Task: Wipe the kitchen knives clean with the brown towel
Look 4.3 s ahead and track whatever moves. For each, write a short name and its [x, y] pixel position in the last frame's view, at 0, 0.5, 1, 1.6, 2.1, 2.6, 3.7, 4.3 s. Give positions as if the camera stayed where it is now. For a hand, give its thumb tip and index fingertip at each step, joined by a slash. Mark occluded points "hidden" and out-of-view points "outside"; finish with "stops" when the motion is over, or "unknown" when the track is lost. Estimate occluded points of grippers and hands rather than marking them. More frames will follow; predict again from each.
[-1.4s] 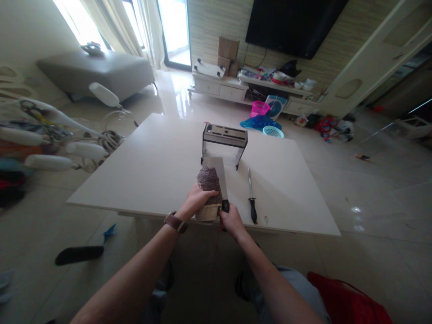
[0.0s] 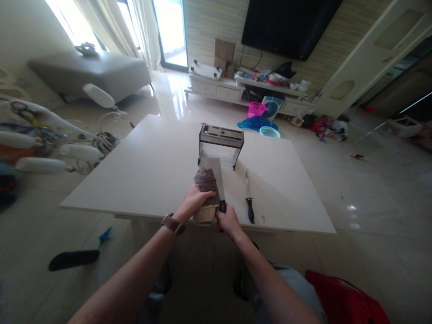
brown patterned towel: [206, 189] [206, 188] [208, 190] [205, 188] [210, 191] [205, 191] [200, 184] [174, 171]
black-handled steel cleaver: [218, 179] [218, 179] [219, 180] [216, 179] [221, 179] [219, 179] [214, 178] [203, 190]
left hand: [215, 193]/[211, 187] [215, 193]/[211, 186] [217, 195]/[213, 188] [214, 192]/[209, 185] [220, 197]/[215, 189] [212, 199]/[211, 190] [209, 189]/[204, 181] [184, 170]/[176, 166]
right hand: [214, 211]/[214, 209] [214, 211]/[214, 209] [216, 210]/[215, 208] [215, 210]/[215, 209] [217, 209]/[217, 208] [217, 210]/[219, 208] [218, 213]/[218, 209] [220, 218]/[220, 217]

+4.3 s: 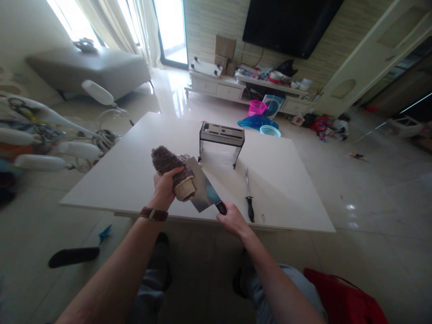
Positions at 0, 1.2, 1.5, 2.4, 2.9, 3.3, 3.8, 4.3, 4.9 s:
brown patterned towel: [174, 169] [194, 178] [198, 180] [201, 182] stops
black-handled steel cleaver: [203, 188] [209, 180] [212, 178] [214, 178] stops
left hand: [184, 168]/[176, 163] [204, 179]/[200, 173] [208, 183]/[203, 176] [211, 185]/[205, 178] stops

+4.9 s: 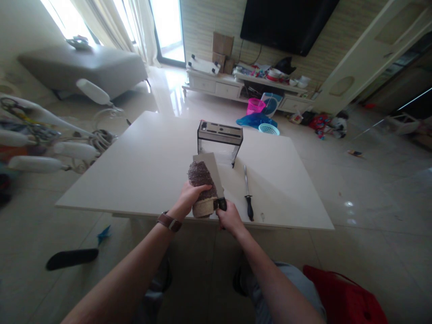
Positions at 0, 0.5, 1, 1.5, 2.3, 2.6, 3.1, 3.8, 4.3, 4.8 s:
brown patterned towel: [202, 183] [202, 183] [202, 183] [202, 183] [198, 184] [196, 183] [203, 188] [181, 174] [184, 175] [158, 168]
black-handled steel cleaver: [215, 176] [215, 176] [215, 176] [215, 176] [213, 178] [212, 179] [216, 177] [205, 184] [205, 188] [197, 187]
left hand: [212, 186]/[207, 179] [212, 186]/[207, 180] [212, 186]/[207, 179] [212, 186]/[207, 180] [208, 189]/[205, 182] [206, 188]/[202, 180] [212, 194]/[209, 185] [190, 173]/[186, 169] [192, 172]/[187, 169] [163, 161]/[163, 159]

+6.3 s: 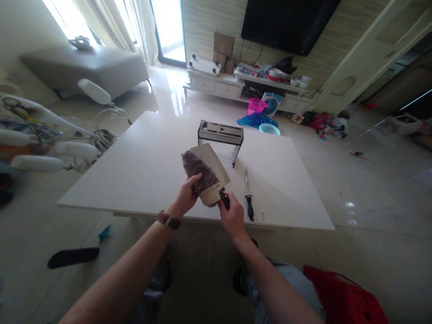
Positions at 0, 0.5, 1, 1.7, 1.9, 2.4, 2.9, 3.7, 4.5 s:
brown patterned towel: [202, 176] [183, 172] [176, 169] [197, 181] [201, 183] [227, 177] [229, 175] [233, 179] [244, 191]
black-handled steel cleaver: [217, 169] [208, 179] [207, 183] [208, 175] [211, 176] [230, 174] [233, 175] [244, 159] [231, 205]
left hand: [203, 175]/[204, 170] [189, 167]/[184, 164] [183, 165]/[177, 162] [204, 179]/[199, 176] [209, 183]/[204, 180] [217, 189]/[215, 184] [236, 217]/[233, 205] [229, 212]/[229, 208] [221, 220]/[217, 221]
right hand: [219, 200]/[219, 196] [209, 207]/[211, 202] [209, 210]/[212, 207] [207, 210]/[213, 191] [207, 210]/[213, 190] [229, 193]/[232, 192] [233, 189]/[234, 189] [239, 189]/[244, 180] [247, 188]/[248, 183]

